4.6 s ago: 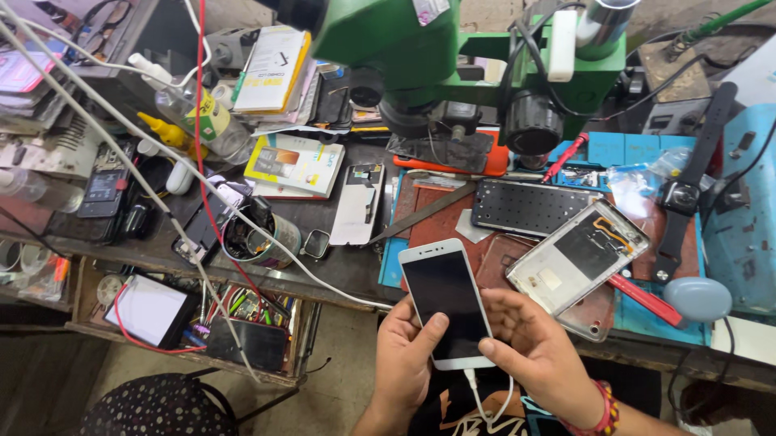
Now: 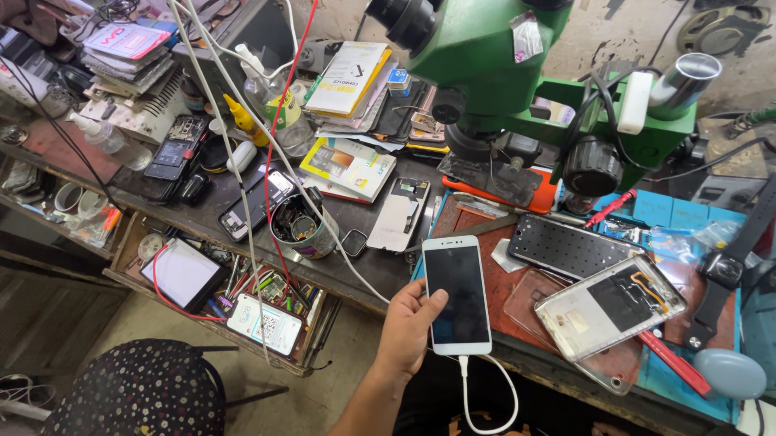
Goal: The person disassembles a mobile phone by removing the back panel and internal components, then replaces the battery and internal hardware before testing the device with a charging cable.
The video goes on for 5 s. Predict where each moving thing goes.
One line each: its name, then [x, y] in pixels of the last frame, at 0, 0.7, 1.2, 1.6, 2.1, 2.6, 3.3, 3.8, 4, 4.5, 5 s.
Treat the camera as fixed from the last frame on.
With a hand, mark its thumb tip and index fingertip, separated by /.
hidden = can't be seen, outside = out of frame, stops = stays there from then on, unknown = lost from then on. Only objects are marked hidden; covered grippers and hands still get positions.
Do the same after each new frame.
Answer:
white smartphone with exposed battery: [457, 296] [456, 297] [457, 303] [453, 315] [428, 334] [440, 345] [440, 354] [451, 335] [454, 334] [455, 343] [456, 347]
white charging cable: [491, 426] [492, 422] [489, 428] [481, 433] [467, 431] outside outside outside outside outside outside
left hand: [443, 293]/[450, 278] [444, 295]/[450, 280] [443, 300]/[450, 287] [440, 304]/[451, 291] [435, 308]/[461, 335] [449, 310]/[479, 330] [448, 318]/[478, 340] [435, 300]/[457, 313] [449, 303]/[459, 297] [453, 309]/[460, 303] [454, 312]/[461, 304]

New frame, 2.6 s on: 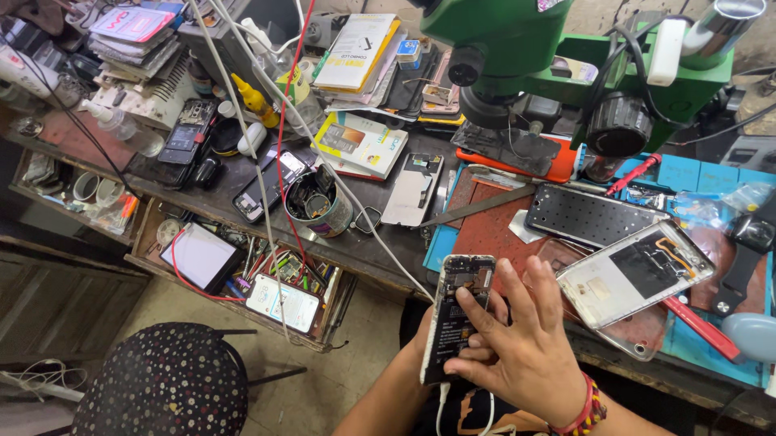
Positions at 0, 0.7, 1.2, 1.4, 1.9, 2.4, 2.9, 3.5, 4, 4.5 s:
white smartphone with exposed battery: [456, 317] [456, 325] [468, 306] [471, 305] [472, 314] [472, 317] [474, 321] [478, 317] stops
white charging cable: [489, 412] [443, 411] [472, 408] [477, 423] [478, 431] [477, 433] [504, 412] [519, 393] [517, 383] [506, 372]
silver phone back panel: [634, 274] [634, 274] [634, 274] [634, 274] [634, 274] [634, 274] [634, 274] [634, 274] [644, 277] [668, 301]
left hand: [465, 283]/[496, 301] [464, 290]/[495, 311] [450, 272]/[473, 284] [465, 274]/[475, 268] [469, 279]/[476, 274] [469, 283]/[476, 276] [469, 283]/[475, 280] [470, 277]/[474, 275] stops
right hand: [445, 368]/[460, 294] [465, 354]/[474, 300] [484, 349]/[488, 313] [492, 344]/[488, 315] [508, 320]/[493, 320] [504, 322]/[492, 324] [499, 348]/[489, 351] [588, 361]/[589, 348] [606, 342]/[620, 323] [660, 367]/[676, 360]

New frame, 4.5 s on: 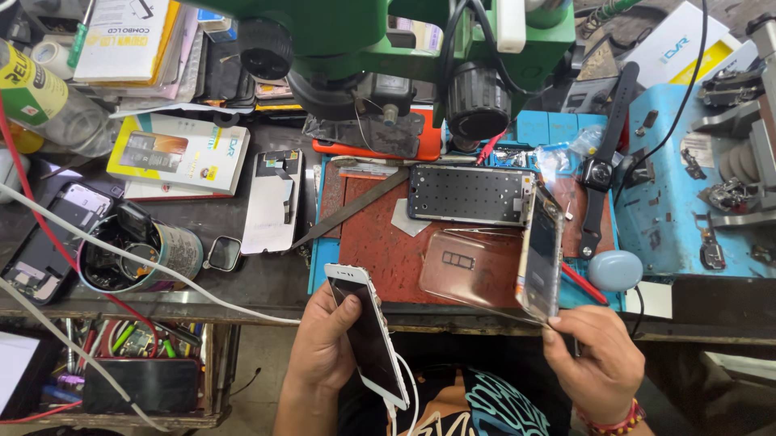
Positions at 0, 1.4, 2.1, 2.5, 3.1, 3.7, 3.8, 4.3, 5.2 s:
white smartphone with exposed battery: [367, 335] [367, 329] [363, 333] [360, 326] [382, 367] [364, 381] [358, 385] [362, 402] [368, 399]
white charging cable: [413, 395] [431, 383] [429, 387] [426, 384] outside outside outside outside outside
silver phone back panel: [540, 254] [512, 244] stops
tiny silver button strip: hidden [563, 307] [507, 239] stops
left hand: [354, 298]/[362, 289] [346, 294]/[354, 289] [342, 294]/[351, 288] [335, 289]/[344, 282] [366, 327]/[374, 315] [355, 352]/[354, 323] [350, 360]/[347, 327] [358, 377]/[351, 347] [368, 372]/[361, 344]
right hand: [545, 326]/[557, 318] [574, 318]/[583, 305] [576, 288]/[583, 272] [587, 306]/[600, 289] [440, 380]/[427, 374] [403, 381]/[392, 383] [399, 388]/[391, 389] [398, 403]/[392, 407] [405, 400]/[399, 402]

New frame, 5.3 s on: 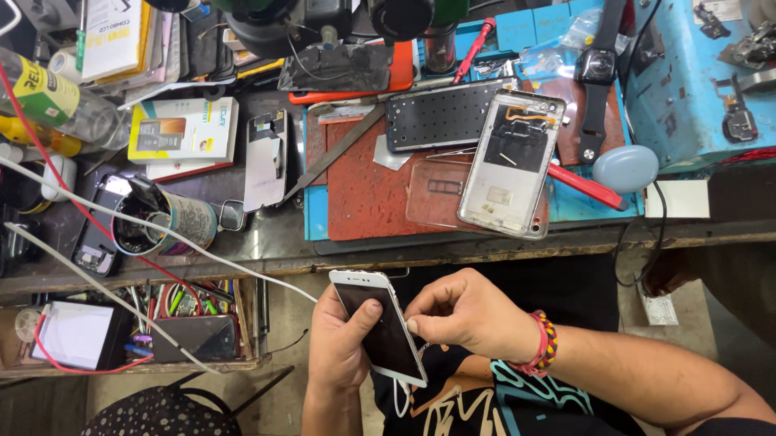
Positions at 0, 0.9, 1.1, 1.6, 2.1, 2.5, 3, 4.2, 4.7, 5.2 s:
white smartphone with exposed battery: [380, 327] [381, 324] [381, 325] [380, 327] [380, 328] [382, 325] [381, 322] [361, 323] [356, 323] [361, 319]
white charging cable: [400, 407] [402, 402] [400, 403] [393, 411] [396, 412] [396, 411] [389, 417] [362, 414] [358, 417] [368, 428]
left hand: [375, 304]/[370, 281] [377, 299]/[372, 279] [377, 300]/[371, 276] [378, 302]/[371, 281] [380, 302]/[372, 280] [380, 298]/[374, 278] [379, 295]/[371, 274] [341, 309]/[340, 282] [336, 310]/[335, 283] [348, 302]/[346, 280]
right hand: [413, 327]/[410, 330] [415, 322]/[409, 325] [414, 322]/[411, 329] [414, 323]/[411, 327] [415, 322]/[410, 327] [418, 319]/[412, 324] [416, 313]/[409, 318] [401, 299]/[397, 300] [396, 299]/[394, 300] [401, 304]/[398, 305]

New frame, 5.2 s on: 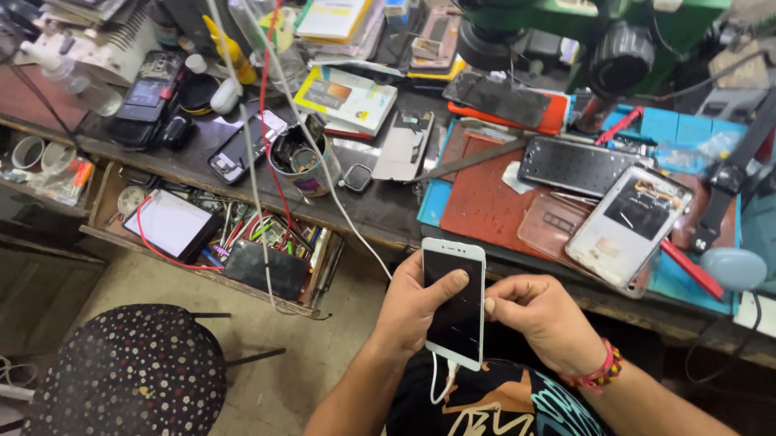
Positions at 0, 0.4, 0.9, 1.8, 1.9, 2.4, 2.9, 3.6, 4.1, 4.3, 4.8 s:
white smartphone with exposed battery: [453, 302] [465, 285] [476, 273] [488, 272] [489, 273] [462, 292] [484, 312] [491, 313] [490, 306] [496, 311] hidden
white charging cable: [439, 391] [471, 382] [484, 381] [499, 401] [504, 408] [479, 387] [479, 402] [479, 402] [482, 401] [478, 398] [341, 298]
left hand: [462, 277]/[461, 261] [442, 248]/[459, 245] [419, 237]/[471, 232] [444, 248]/[482, 247] [446, 247]/[482, 245] [441, 265]/[477, 238] [453, 283]/[519, 269] [478, 297]/[518, 306] [468, 274]/[525, 274] [471, 279]/[532, 274] [421, 272]/[474, 274]
right hand: [488, 307]/[482, 308] [512, 304]/[493, 296] [498, 321]/[479, 305] [516, 325]/[493, 308] [521, 324]/[495, 307] [476, 383]/[487, 326] [497, 315]/[501, 297] [509, 312]/[517, 304] [512, 354]/[509, 294] [521, 376]/[506, 324] [722, 366]/[704, 340]

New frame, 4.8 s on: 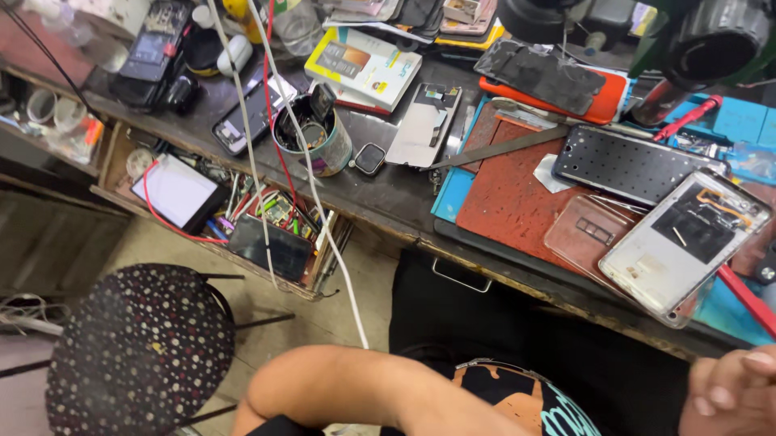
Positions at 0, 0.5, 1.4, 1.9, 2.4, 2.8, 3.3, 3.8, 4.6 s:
white smartphone with exposed battery: hidden hidden [480, 265] [486, 279] [486, 285] [483, 278] [465, 270] [457, 266] [440, 268]
white charging cable: [348, 285] [356, 284] [496, 375] [511, 368] [509, 361] [512, 372] [527, 338] [519, 339] [535, 343]
left hand: [438, 264]/[497, 270] [463, 296]/[512, 299] [434, 223]/[503, 207] [466, 277]/[480, 232] [467, 282]/[480, 255] [474, 277]/[501, 229] [477, 297]/[457, 218] [448, 282]/[446, 215] [387, 262]/[426, 218]
right hand: outside/[764, 367] [761, 378]/[761, 368] [524, 339]/[510, 310] [525, 337]/[506, 324] [524, 339]/[509, 319] [524, 336]/[502, 325] [509, 336]/[508, 325] [508, 342]/[507, 331] [601, 317]/[604, 281]

